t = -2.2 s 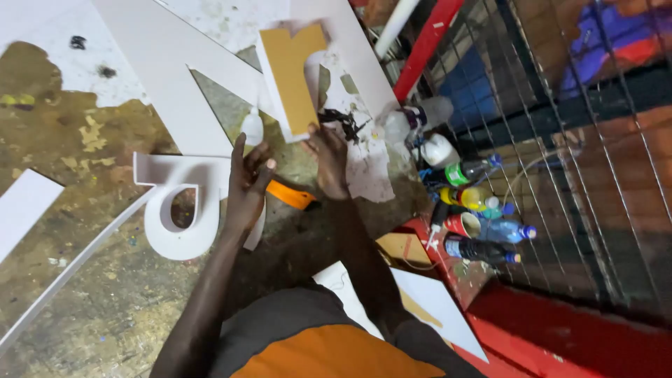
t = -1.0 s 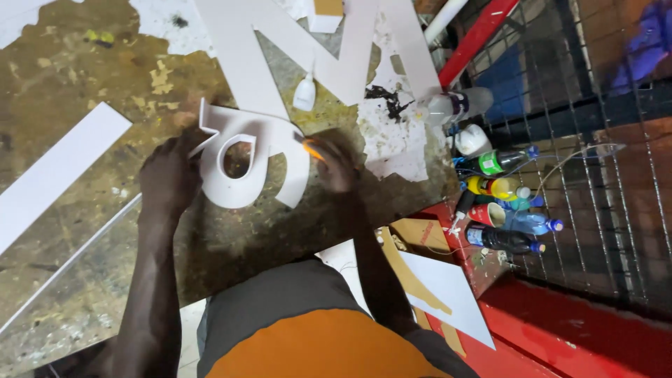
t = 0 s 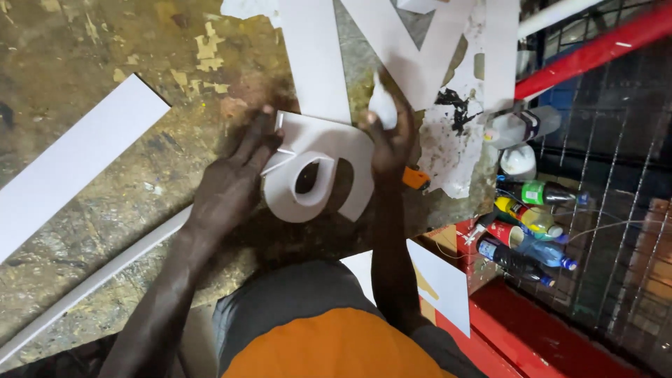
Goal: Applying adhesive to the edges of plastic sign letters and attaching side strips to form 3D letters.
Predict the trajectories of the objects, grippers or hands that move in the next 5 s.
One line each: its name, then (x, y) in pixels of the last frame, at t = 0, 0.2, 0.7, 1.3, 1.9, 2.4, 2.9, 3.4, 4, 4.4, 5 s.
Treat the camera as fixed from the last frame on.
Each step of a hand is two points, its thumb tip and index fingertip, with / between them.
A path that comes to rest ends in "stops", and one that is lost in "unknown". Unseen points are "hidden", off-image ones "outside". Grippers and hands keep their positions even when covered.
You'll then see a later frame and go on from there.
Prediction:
small white glue bottle: (382, 106) (354, 141) (362, 174) (321, 166) (320, 166) (359, 144) (372, 81) stops
white plastic letter g: (320, 166) (319, 163) (323, 163) (316, 170) (316, 170) (320, 168) (324, 168) (317, 175) (316, 174) (318, 180) (309, 199)
long narrow white plastic strip: (131, 255) (136, 243) (136, 229) (132, 237) (130, 237) (131, 243) (150, 245) (152, 236) (156, 222) (168, 226) (168, 225)
left hand: (253, 185)/(288, 132) (259, 178)/(280, 142) (262, 162)/(281, 145) (249, 167)/(283, 143) (244, 169)/(282, 143) (245, 169)/(281, 144) (245, 177)/(281, 138) (251, 163)/(299, 132) (261, 172)/(262, 140) (260, 174)/(263, 156) (258, 186)/(263, 172)
right hand: (366, 106)/(389, 82) (346, 151)/(361, 129) (352, 183)/(366, 165) (311, 173)/(312, 155) (313, 174)/(311, 159) (349, 149)/(356, 133) (362, 92)/(369, 67) (301, 161)/(295, 142) (311, 157)/(313, 157) (309, 165)/(311, 157) (302, 180)/(312, 177)

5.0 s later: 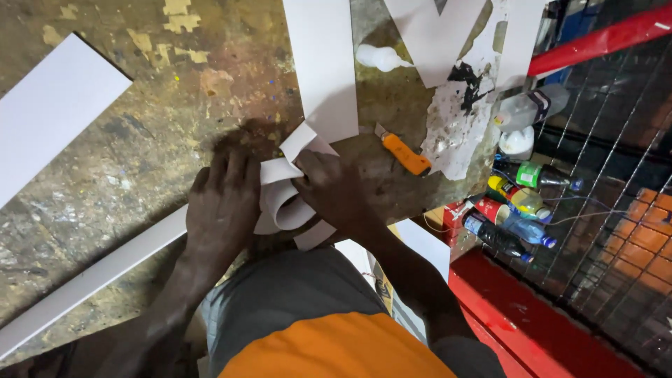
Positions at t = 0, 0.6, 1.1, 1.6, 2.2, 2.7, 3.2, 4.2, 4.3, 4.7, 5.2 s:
white plastic letter g: (300, 191) (300, 192) (299, 192) (300, 193) (299, 193) (297, 196) (297, 203) (292, 210) (292, 210) (287, 209) (288, 205)
long narrow white plastic strip: (142, 248) (146, 258) (150, 268) (150, 268) (147, 269) (141, 277) (115, 304) (149, 308) (152, 305) (137, 298) (113, 310)
left hand: (244, 181)/(249, 166) (251, 185)/(253, 170) (253, 188)/(254, 173) (258, 183)/(259, 170) (252, 180)/(258, 163) (258, 181)/(267, 157) (256, 183)/(269, 154) (246, 201)/(261, 161) (249, 200)/(263, 163) (256, 192)/(261, 168) (252, 197)/(256, 170)
right hand: (294, 173)/(305, 171) (300, 172)/(303, 172) (298, 172)/(302, 171) (300, 173)/(302, 171) (296, 173)/(300, 169) (294, 167)/(302, 169) (291, 160)/(298, 162) (282, 172)/(274, 172) (282, 172)/(273, 165) (270, 172)/(277, 165) (273, 159)/(276, 154)

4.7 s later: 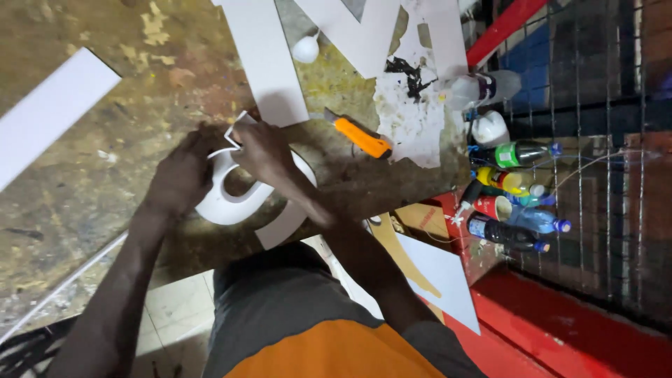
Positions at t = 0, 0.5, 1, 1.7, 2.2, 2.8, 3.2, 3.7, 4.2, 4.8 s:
white plastic letter g: (252, 186) (253, 182) (257, 182) (255, 183) (256, 181) (252, 173) (250, 165) (244, 162) (246, 160) (249, 166)
long narrow white plastic strip: (105, 250) (83, 261) (91, 257) (96, 255) (94, 254) (112, 242) (110, 227) (115, 221) (116, 217) (107, 235)
left hand: (220, 165)/(225, 147) (212, 163)/(216, 142) (213, 162)/(217, 142) (212, 163)/(219, 142) (213, 163)/(218, 141) (210, 159)/(213, 145) (217, 157)/(215, 137) (242, 164)/(217, 151) (243, 159)/(217, 144) (238, 161)/(219, 145)
right hand: (233, 150)/(239, 144) (237, 142)/(239, 138) (244, 148)/(244, 146) (244, 158)/(238, 155) (242, 150)/(228, 142) (243, 145)/(235, 144) (242, 142)/(243, 145) (238, 139)/(240, 140) (240, 140)/(244, 141) (245, 144)/(249, 148)

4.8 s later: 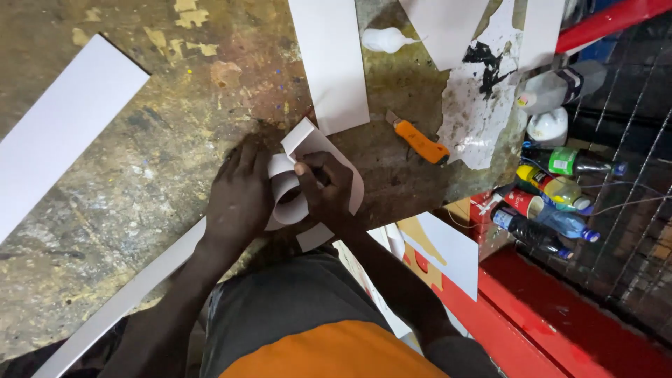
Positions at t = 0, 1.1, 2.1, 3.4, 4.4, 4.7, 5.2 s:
small white glue bottle: (385, 40) (385, 40) (385, 40) (385, 40) (385, 40) (370, 103) (332, 212)
white plastic letter g: (301, 186) (308, 208) (305, 203) (303, 202) (310, 196) (309, 202) (310, 210)
long narrow white plastic strip: (160, 268) (157, 282) hidden outside (155, 308) (154, 318) (147, 335)
left hand: (285, 173)/(264, 154) (281, 174)/(275, 152) (276, 168)/(274, 143) (273, 167)/(274, 142) (266, 178)/(282, 147) (267, 191)/(280, 153) (266, 196)/(270, 157)
right hand: (301, 167)/(303, 168) (307, 177)/(301, 185) (302, 172)/(305, 177) (295, 179)/(299, 179) (371, 61)/(421, 17) (361, 122)/(375, 76) (318, 222)/(324, 198)

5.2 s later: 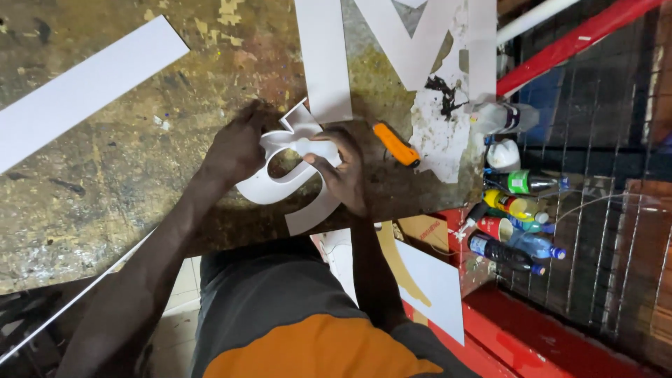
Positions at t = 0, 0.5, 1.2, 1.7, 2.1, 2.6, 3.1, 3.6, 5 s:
small white glue bottle: (318, 151) (304, 145) (317, 145) (349, 122) (284, 59) (298, 33) stops
long narrow white plastic strip: (122, 260) (125, 255) (128, 252) (129, 251) (130, 250) (110, 264) (159, 218) (176, 234) (180, 226)
left hand: (261, 147)/(269, 118) (258, 145)/(271, 121) (259, 147)/(268, 113) (261, 145)/(269, 130) (252, 146)/(275, 114) (265, 144)/(277, 118) (263, 157)/(263, 134) (261, 170)/(263, 146) (278, 151)/(271, 144)
right hand: (305, 154)/(312, 136) (294, 149)/(292, 137) (313, 148)/(306, 135) (336, 125)/(355, 112) (277, 71)/(281, 39) (284, 134)/(283, 108) (292, 146)/(289, 121) (299, 142)/(297, 126) (301, 140)/(298, 122)

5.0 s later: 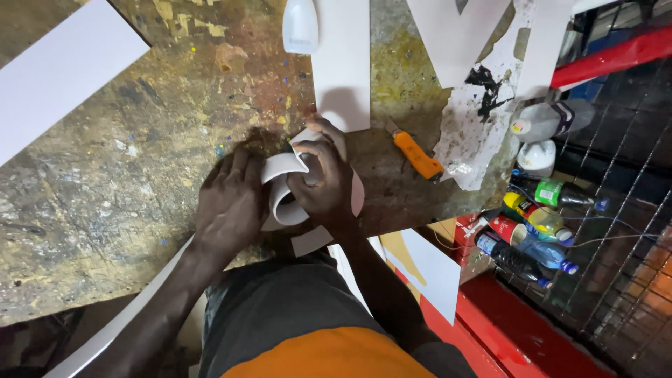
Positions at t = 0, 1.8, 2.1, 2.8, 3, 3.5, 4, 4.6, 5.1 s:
orange utility knife: (416, 152) (454, 139) outside hidden hidden hidden hidden hidden hidden
white plastic letter g: (303, 193) (307, 194) (298, 199) (306, 205) (307, 202) (302, 211) (301, 211) (302, 213) (303, 207)
long narrow white plastic strip: (158, 283) (104, 343) (118, 325) (120, 323) (119, 323) (86, 376) (131, 295) (129, 293) (129, 283)
left hand: (272, 176)/(263, 165) (262, 172)/(259, 156) (264, 169)/(264, 147) (263, 167)/(264, 138) (262, 166)/(265, 140) (269, 172)/(265, 158) (269, 172)/(263, 151) (266, 174)/(265, 148) (270, 166)/(267, 141)
right hand: (299, 171)/(295, 153) (459, 135)/(454, 121) (287, 155)/(274, 148) (323, 183)/(312, 161) (314, 183)/(303, 161) (306, 180)/(305, 167) (299, 180)/(305, 167) (299, 185)/(301, 155) (302, 170)/(295, 154)

